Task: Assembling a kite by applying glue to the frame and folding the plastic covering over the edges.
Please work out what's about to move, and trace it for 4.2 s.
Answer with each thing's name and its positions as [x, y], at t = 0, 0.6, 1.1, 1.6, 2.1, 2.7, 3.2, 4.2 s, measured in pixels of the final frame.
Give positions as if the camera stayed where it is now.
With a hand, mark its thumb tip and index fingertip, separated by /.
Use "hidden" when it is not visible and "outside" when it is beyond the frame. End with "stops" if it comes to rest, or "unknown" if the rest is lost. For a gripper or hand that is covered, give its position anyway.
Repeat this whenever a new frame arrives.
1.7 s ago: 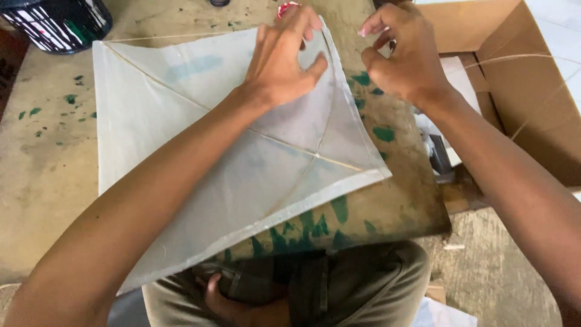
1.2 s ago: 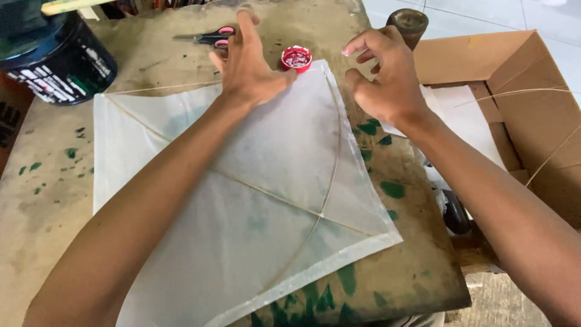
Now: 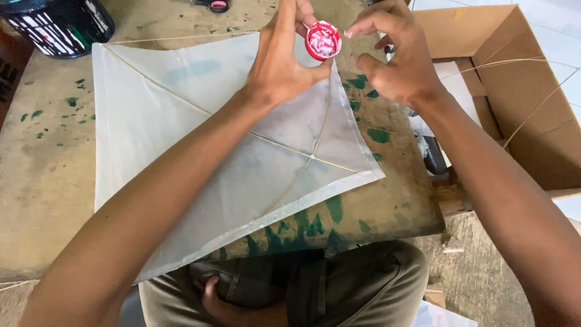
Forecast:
red bottle cap with white glue: [322, 41] [327, 42] [328, 45] [319, 51] [322, 63] stops
left hand: [330, 60]/[310, 16] [329, 66]/[311, 34] [327, 68]/[312, 36] [320, 73]/[303, 30] [321, 90]/[326, 95] [352, 181]/[353, 142] [353, 185]/[359, 151] [352, 184]/[359, 151]
right hand: [358, 59]/[347, 35] [356, 73]/[322, 55] [352, 76]/[321, 68] [360, 71]/[335, 53] [376, 94]/[357, 92] [399, 178]/[371, 162] [401, 182]/[370, 169] [411, 187]/[379, 179]

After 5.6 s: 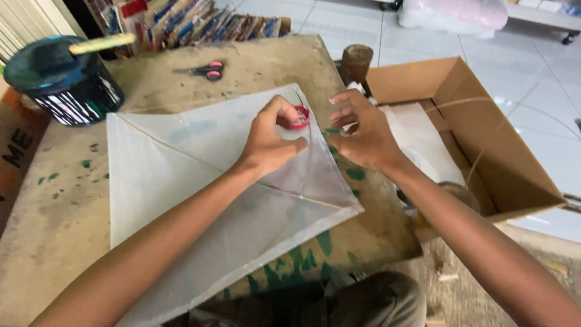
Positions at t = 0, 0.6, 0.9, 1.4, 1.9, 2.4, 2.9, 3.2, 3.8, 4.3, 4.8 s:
red bottle cap with white glue: [299, 117] [273, 60] [263, 67] stops
translucent white kite with bamboo frame: [222, 186] [222, 186] [222, 186] [222, 186] [222, 186] [222, 186] [222, 186] [222, 186] [228, 174] stops
left hand: [304, 143]/[297, 120] [280, 75]/[260, 43] [266, 74]/[248, 48] [300, 142]/[304, 137] [319, 158]/[317, 151] [273, 93]/[270, 94] [276, 97]/[276, 94] [276, 98]/[278, 92] [286, 88]/[287, 86] stops
right hand: [336, 141]/[332, 106] [299, 74]/[292, 44] [285, 77]/[279, 48] [316, 109]/[313, 84] [329, 130]/[325, 105] [299, 93]/[291, 67] [293, 96]/[279, 67] [294, 95]/[280, 66] [299, 91]/[287, 60] [296, 89]/[289, 62] [299, 88]/[292, 64]

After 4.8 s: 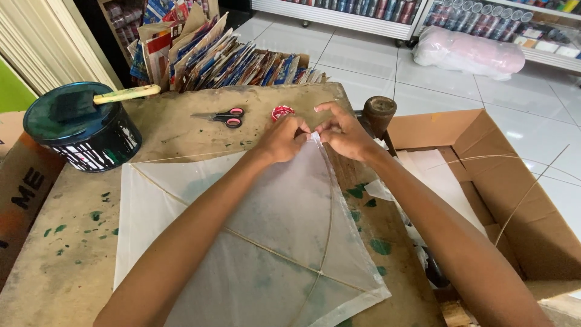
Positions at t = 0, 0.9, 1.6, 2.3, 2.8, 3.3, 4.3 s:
translucent white kite with bamboo frame: [242, 238] [245, 248] [249, 293] [211, 302] [216, 286] [215, 281] [213, 279]
left hand: [308, 138]/[310, 137] [292, 136]/[297, 117] [178, 179]/[183, 156] [101, 210]/[108, 180] [81, 219]/[91, 191] [90, 218]/[92, 197] [87, 211]/[88, 203]
right hand: [319, 138]/[313, 114] [306, 155]/[317, 103] [230, 186]/[213, 131] [145, 204]/[115, 156] [123, 207]/[96, 164] [117, 206]/[86, 173] [114, 204]/[83, 181]

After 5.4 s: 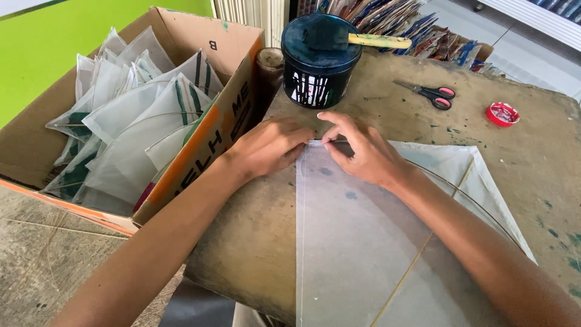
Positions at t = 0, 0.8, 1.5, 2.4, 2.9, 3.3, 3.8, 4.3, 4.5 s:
translucent white kite with bamboo frame: [407, 256] [411, 261] [409, 260] [403, 262] [400, 262] [394, 263] [389, 262] [387, 257] [384, 255]
left hand: [304, 144]/[308, 142] [299, 145]/[298, 145] [301, 159]/[318, 150] [354, 149]/[356, 140] [353, 150]/[354, 146] [378, 158]/[382, 144] [411, 159]/[406, 146] [435, 165]/[432, 150] [433, 164]/[441, 150]
right hand: [327, 145]/[319, 116] [328, 146]/[320, 115] [330, 147]/[322, 112] [371, 153]/[370, 104] [382, 152]/[378, 111] [409, 162]/[406, 111] [436, 159]/[429, 109] [455, 161]/[449, 115] [464, 162]/[459, 117]

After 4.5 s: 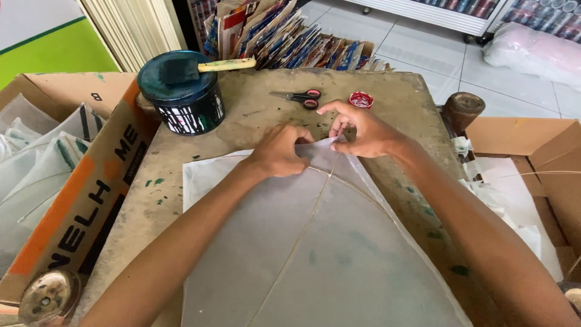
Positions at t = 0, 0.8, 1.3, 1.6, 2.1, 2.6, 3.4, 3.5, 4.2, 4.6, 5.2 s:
translucent white kite with bamboo frame: [289, 253] [291, 254] [292, 252] [290, 253] [287, 255] [283, 255] [292, 276] [297, 281] [263, 228] [132, 156] [231, 85]
left hand: [306, 159]/[314, 145] [303, 159]/[317, 143] [322, 157]/[332, 137] [326, 159]/[336, 137] [329, 166]/[338, 158] [324, 174]/[327, 176] [336, 164]/[346, 162] [344, 171]/[353, 158] outside/[411, 306] [456, 251]/[447, 217] [529, 148]/[515, 163]
right hand: [335, 150]/[320, 113] [348, 142]/[331, 110] [347, 145]/[334, 111] [348, 144]/[334, 108] [351, 144]/[339, 108] [371, 144]/[361, 106] [380, 135]/[376, 114] [381, 136]/[376, 113] [369, 157]/[363, 119] [362, 178]/[354, 122] [347, 203]/[358, 171]

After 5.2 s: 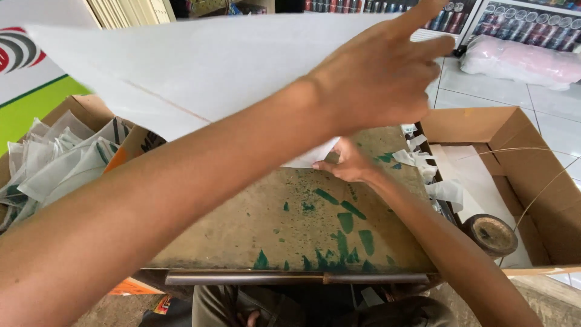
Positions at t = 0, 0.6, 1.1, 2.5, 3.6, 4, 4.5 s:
translucent white kite with bamboo frame: [222, 77] [247, 90] [255, 110] [276, 141] [278, 165] stops
left hand: [380, 93]/[375, 102] [312, 146]/[322, 123] [313, 186]/[323, 158] [308, 225]/[321, 196] [303, 252]/[333, 228] [304, 253]/[334, 226] [284, 248]/[310, 223]
right hand: [313, 165]/[324, 146] [320, 178]/[317, 148] [329, 189]/[335, 133] [342, 221]/[365, 144] [343, 226]/[346, 177] [355, 236]/[346, 200] [338, 248]/[323, 216]

